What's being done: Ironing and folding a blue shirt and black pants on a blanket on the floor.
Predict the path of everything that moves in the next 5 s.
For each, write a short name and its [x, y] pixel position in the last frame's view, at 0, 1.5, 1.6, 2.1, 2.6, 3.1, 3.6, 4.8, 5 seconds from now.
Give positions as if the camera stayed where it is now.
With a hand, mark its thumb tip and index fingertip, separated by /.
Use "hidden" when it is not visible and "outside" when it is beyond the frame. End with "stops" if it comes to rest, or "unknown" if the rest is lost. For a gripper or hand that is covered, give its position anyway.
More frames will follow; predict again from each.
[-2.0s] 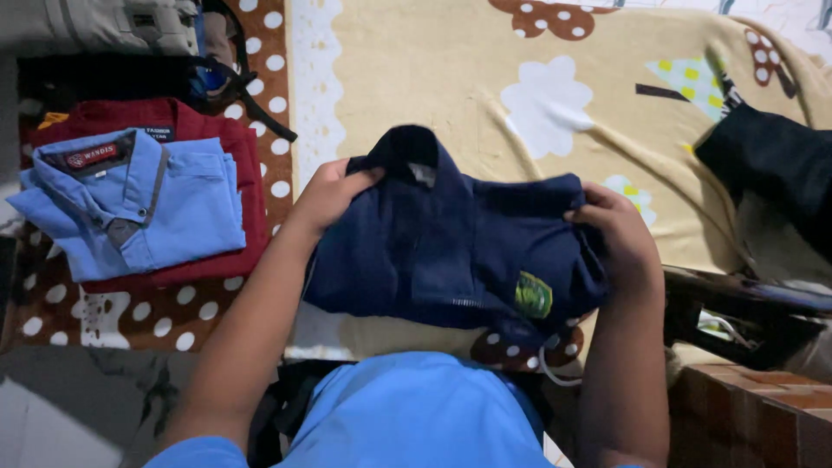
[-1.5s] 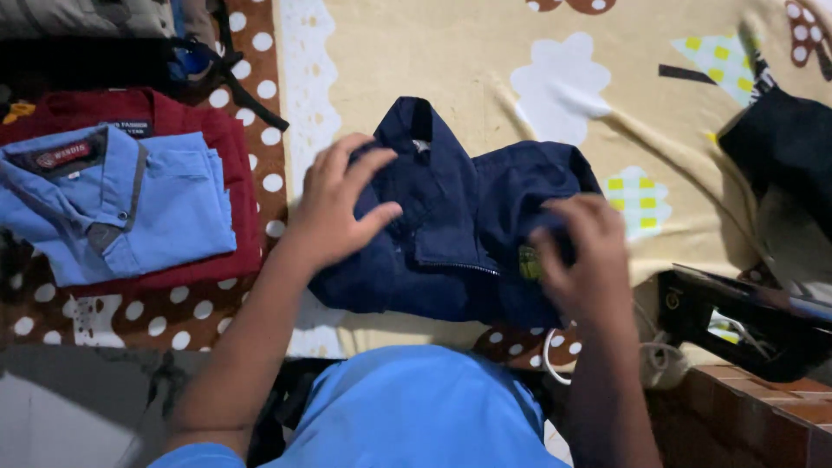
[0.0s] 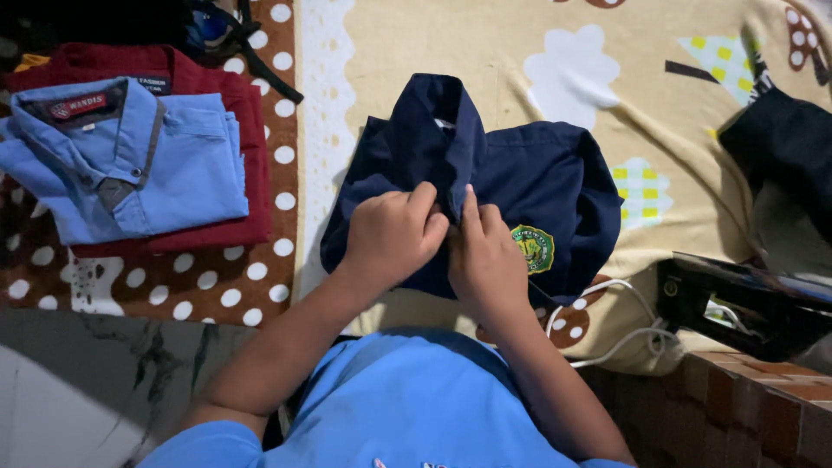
navy blue collared shirt with green badge: [468, 198] [477, 209] [480, 211] [481, 208] [481, 206] [485, 207] [474, 204] [152, 158] [141, 155]
left hand: [441, 213]/[426, 211] [405, 210]/[351, 135] [409, 213]/[359, 145] [408, 209]/[406, 166] [419, 208]/[389, 146] [417, 217]/[392, 152] [393, 211]/[379, 146] [51, 211]/[68, 202] [34, 208]/[9, 165]
right hand: [455, 233]/[468, 192] [514, 236]/[569, 190] [519, 237]/[602, 197] [540, 235]/[565, 216] [547, 234]/[554, 216] [563, 219]/[573, 194] [535, 237]/[539, 211] [230, 151]/[219, 91] [245, 151]/[253, 103]

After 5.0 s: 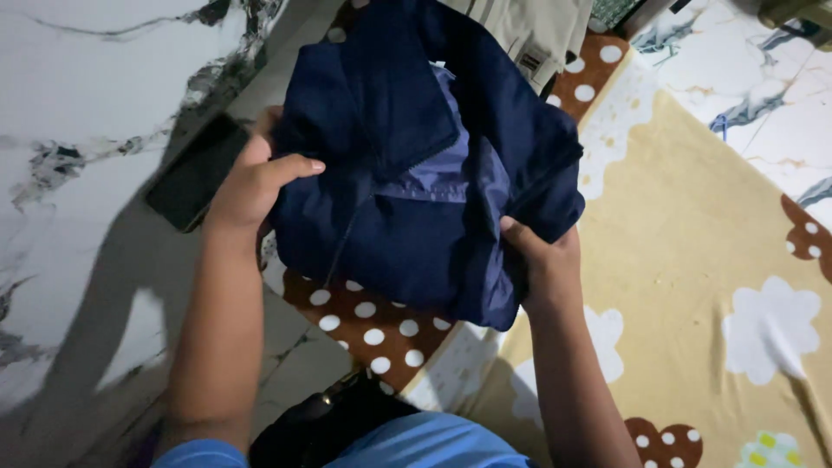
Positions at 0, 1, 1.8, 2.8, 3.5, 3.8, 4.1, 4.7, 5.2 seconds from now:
navy blue collared shirt with green badge: [419, 175] [411, 174] [413, 170] [410, 169] [412, 172] [400, 156] stops
left hand: [309, 161]/[308, 115] [405, 195]/[416, 126] [391, 190]/[409, 132] [366, 154]/[358, 176] [363, 156]/[362, 170] [396, 175]/[399, 133] [435, 177]/[424, 120] [541, 277]/[565, 220] [652, 378]/[676, 346]
right hand: [506, 226]/[520, 187] [474, 220]/[492, 156] [439, 264]/[463, 200] [446, 332]/[450, 319] [420, 331]/[425, 321] [462, 293]/[472, 268] [432, 261]/[458, 204] [556, 313]/[597, 276] [662, 407]/[698, 389]

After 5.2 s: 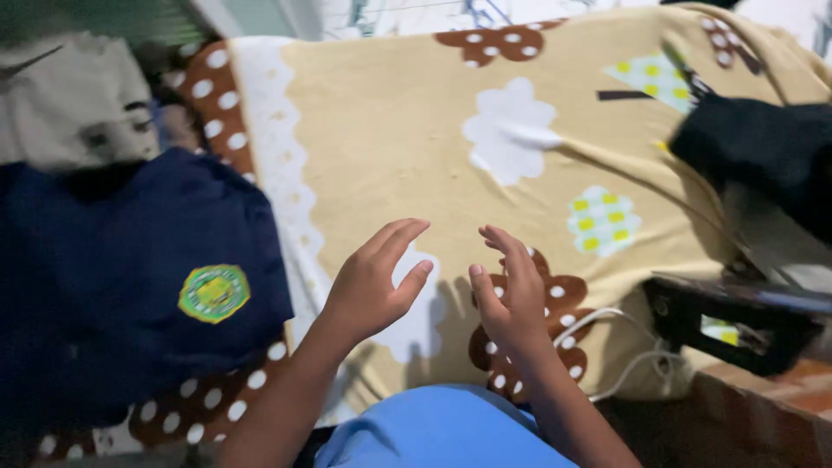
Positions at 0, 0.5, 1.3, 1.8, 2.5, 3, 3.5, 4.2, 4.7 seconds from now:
black pants: [764, 153] [764, 153] [764, 153] outside outside outside [829, 133] [686, 171] [627, 172]
left hand: [427, 265]/[424, 224] [570, 273]/[578, 243] [687, 174]/[695, 152] [735, 164]/[779, 128] [682, 170]/[669, 168] [720, 130]/[720, 112] [675, 139]/[680, 140] [570, 107]/[570, 117] [544, 127]/[541, 122]
right hand: [475, 270]/[489, 230] [594, 272]/[626, 241] [704, 180]/[721, 181] [707, 177]/[718, 180] [715, 191]/[728, 188] [680, 172]/[689, 163] [681, 189]/[669, 164] [709, 180]/[684, 148] [681, 212]/[656, 186]

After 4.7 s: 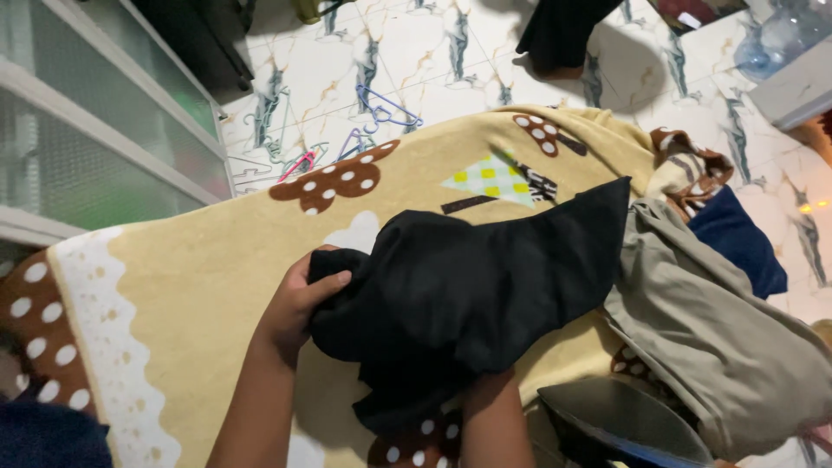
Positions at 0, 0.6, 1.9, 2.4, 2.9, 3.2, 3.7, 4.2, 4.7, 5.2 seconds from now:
black pants: [462, 289] [398, 316] [366, 317] [329, 369] [324, 372] [311, 384] [345, 338] [339, 331] [347, 351] [347, 351]
left hand: [345, 277]/[351, 264] [203, 356]/[207, 355] [237, 434]/[243, 417] outside/[183, 441] outside/[149, 465] [159, 445]/[102, 431] [136, 390]/[115, 383] [123, 408]/[103, 387] [246, 399]/[227, 354] [255, 395]/[225, 350]
right hand: [563, 283]/[534, 258] [505, 253]/[470, 232] [411, 338]/[391, 310] [402, 452]/[402, 395] [409, 396]/[425, 371] [367, 379]/[364, 357] [416, 287]/[426, 254] [501, 240]/[524, 219] [293, 361]/[274, 323] [369, 332]/[379, 289]

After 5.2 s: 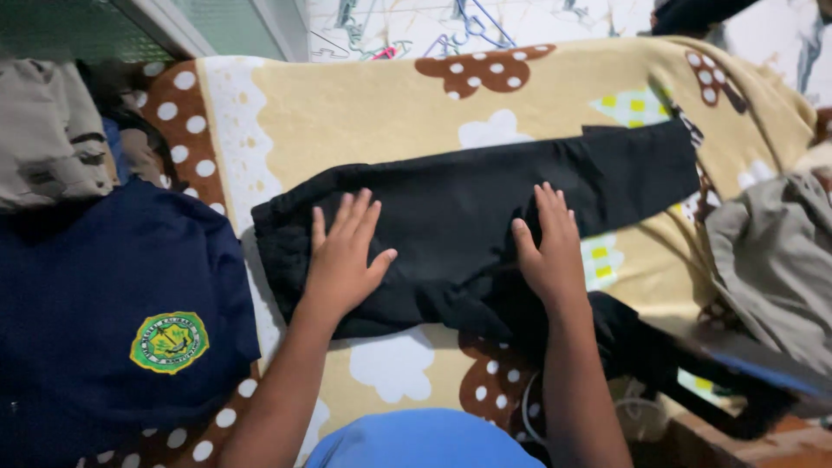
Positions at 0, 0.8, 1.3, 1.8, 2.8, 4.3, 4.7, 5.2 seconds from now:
black clothes iron with white cord: [731, 380] [731, 380] [724, 382] [702, 333] [455, 223] [536, 197] [562, 192] [642, 179]
left hand: [391, 253]/[376, 201] [541, 386]/[562, 354] [496, 380]/[508, 354] [378, 314]/[403, 295] [392, 261]/[349, 199] [414, 229]/[365, 171] [414, 220]/[366, 170] [415, 222]/[362, 173]
right hand: [517, 225]/[539, 187] [633, 391]/[725, 406] [677, 360]/[747, 393] [660, 329]/[726, 330] [422, 246]/[420, 206] [491, 209]/[511, 167] [514, 203]/[538, 168] [595, 186]/[622, 154]

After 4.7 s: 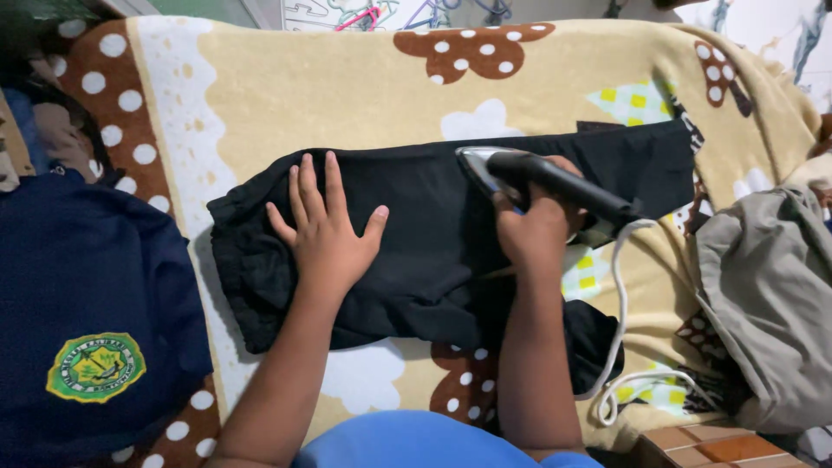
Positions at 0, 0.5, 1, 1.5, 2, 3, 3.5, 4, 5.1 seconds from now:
black clothes iron with white cord: [546, 189] [631, 177] [650, 170] [631, 166] [586, 157] [510, 166] [473, 188] [420, 221] [312, 237]
left hand: [383, 213]/[327, 155] [384, 215]/[324, 158] [383, 214]/[321, 159] [382, 215]/[320, 160] [375, 210]/[314, 155] [365, 215]/[303, 156] [322, 251]/[273, 185] [282, 287]/[235, 226] [248, 288]/[198, 227]
right hand: [494, 198]/[521, 161] [581, 182]/[613, 148] [596, 183]/[620, 152] [582, 184]/[595, 154] [544, 184]/[547, 143] [471, 196]/[464, 153] [438, 214]/[430, 175] [391, 240]/[383, 198] [303, 267]/[276, 228]

